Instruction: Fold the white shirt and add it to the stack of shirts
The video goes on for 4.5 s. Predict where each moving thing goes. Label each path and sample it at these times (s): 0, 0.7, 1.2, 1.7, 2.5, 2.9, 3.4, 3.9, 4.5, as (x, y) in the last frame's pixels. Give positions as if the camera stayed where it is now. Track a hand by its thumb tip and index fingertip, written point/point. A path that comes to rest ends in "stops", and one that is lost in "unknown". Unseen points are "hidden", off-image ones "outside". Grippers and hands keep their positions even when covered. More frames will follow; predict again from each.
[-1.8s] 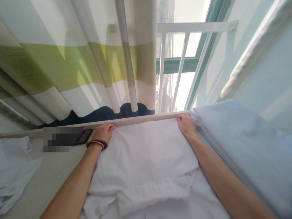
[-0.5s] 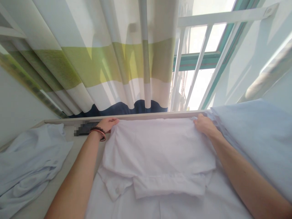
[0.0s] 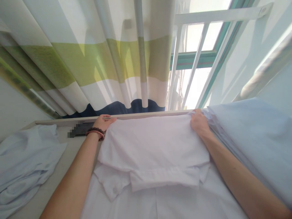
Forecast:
left hand: (117, 119)/(112, 117) (116, 120)/(113, 119) (113, 128)/(116, 120) (111, 123)/(112, 121) (110, 124)/(111, 122) (108, 121)/(115, 116) (129, 130)/(124, 124) (129, 130)/(122, 123) (135, 170)/(139, 147)
right hand: (193, 115)/(193, 112) (195, 118)/(196, 116) (194, 118)/(195, 115) (194, 118)/(194, 115) (193, 117)/(193, 115) (191, 117)/(193, 114) (178, 124)/(180, 119) (181, 122)/(184, 117) (184, 151)/(178, 139)

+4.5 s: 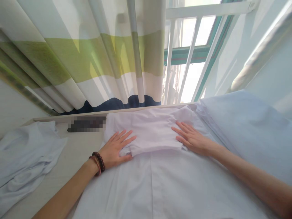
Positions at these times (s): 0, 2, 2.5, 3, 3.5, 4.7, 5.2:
white collared shirt: (151, 152) (151, 153) (155, 156) (157, 169) (156, 172) (153, 157) (155, 155)
left hand: (132, 159)/(136, 139) (132, 130)/(131, 132) (131, 163)/(140, 161) (120, 195)/(136, 193) (118, 207)/(128, 211) (130, 125)/(126, 118) (127, 177)/(137, 174)
right hand: (177, 140)/(172, 130) (181, 143)/(177, 132) (188, 164)/(191, 160) (212, 185)/(206, 194) (217, 206)/(208, 211) (167, 120)/(170, 113) (200, 171)/(183, 169)

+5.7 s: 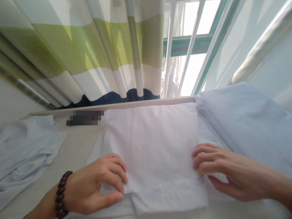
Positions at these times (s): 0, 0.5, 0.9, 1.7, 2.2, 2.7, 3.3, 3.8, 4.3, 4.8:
white collared shirt: (154, 153) (154, 156) (152, 152) (152, 152) (151, 152) (150, 151) (150, 152) (149, 150) (149, 146) (150, 147)
left hand: (120, 191)/(128, 194) (140, 130)/(143, 125) (127, 122)/(118, 114) (108, 116)/(108, 116) (108, 117)/(107, 115) (108, 117)/(108, 113) (121, 114)/(119, 109) (123, 120)/(119, 113) (139, 116)/(138, 110) (123, 114)/(121, 111)
right hand: (207, 175)/(202, 179) (159, 128)/(157, 118) (168, 114)/(170, 109) (187, 108)/(191, 105) (190, 104)/(188, 103) (192, 102)/(189, 97) (176, 106)/(178, 103) (174, 109)/(178, 104) (157, 113)/(155, 108) (169, 109)/(170, 105)

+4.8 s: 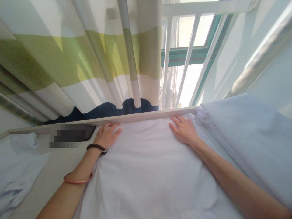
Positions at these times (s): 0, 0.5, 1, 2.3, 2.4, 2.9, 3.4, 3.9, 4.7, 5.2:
left hand: (120, 129)/(118, 125) (112, 127)/(112, 127) (111, 128)/(113, 125) (111, 128)/(114, 126) (111, 128)/(114, 126) (111, 128)/(114, 126) (111, 128)/(114, 126) (105, 127)/(105, 127) (105, 126)/(100, 128) unknown
right hand: (171, 123)/(171, 118) (176, 120)/(179, 116) (177, 120)/(179, 116) (177, 120)/(179, 116) (177, 121)/(179, 117) (177, 121)/(179, 116) (177, 121)/(179, 117) (177, 121)/(178, 118) stops

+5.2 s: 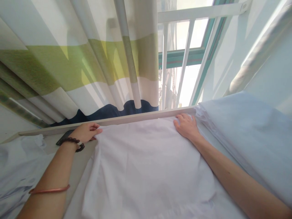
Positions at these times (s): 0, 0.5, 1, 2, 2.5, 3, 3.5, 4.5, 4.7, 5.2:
white collared shirt: (148, 170) (148, 171) (148, 168) (148, 171) (150, 163) (153, 177) (152, 180) (154, 189) (156, 194) (155, 193)
right hand: (176, 120)/(176, 117) (176, 120)/(176, 117) (155, 131)/(153, 124) (166, 134)/(169, 125) (162, 130)/(165, 120) (192, 203)/(172, 165) (207, 203)/(197, 203) outside outside outside

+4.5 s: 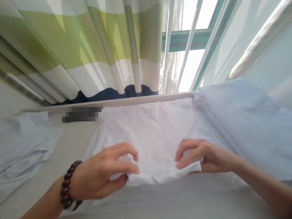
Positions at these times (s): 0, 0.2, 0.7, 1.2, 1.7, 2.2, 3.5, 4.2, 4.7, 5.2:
left hand: (124, 173)/(138, 178) (123, 189)/(142, 195) (138, 168)/(147, 162) (133, 116)/(133, 110) (120, 111)/(114, 108) (121, 116)/(114, 117) (140, 104)/(139, 107) (120, 109)/(119, 111) (110, 107)/(111, 111) (112, 106)/(110, 112)
right hand: (190, 177)/(178, 171) (197, 184)/(184, 185) (178, 170)/(171, 168) (158, 110)/(158, 105) (172, 103)/(175, 101) (170, 100)/(171, 102) (173, 99)/(172, 101) (174, 100)/(174, 101) (171, 100)/(173, 101) (172, 100)/(173, 98)

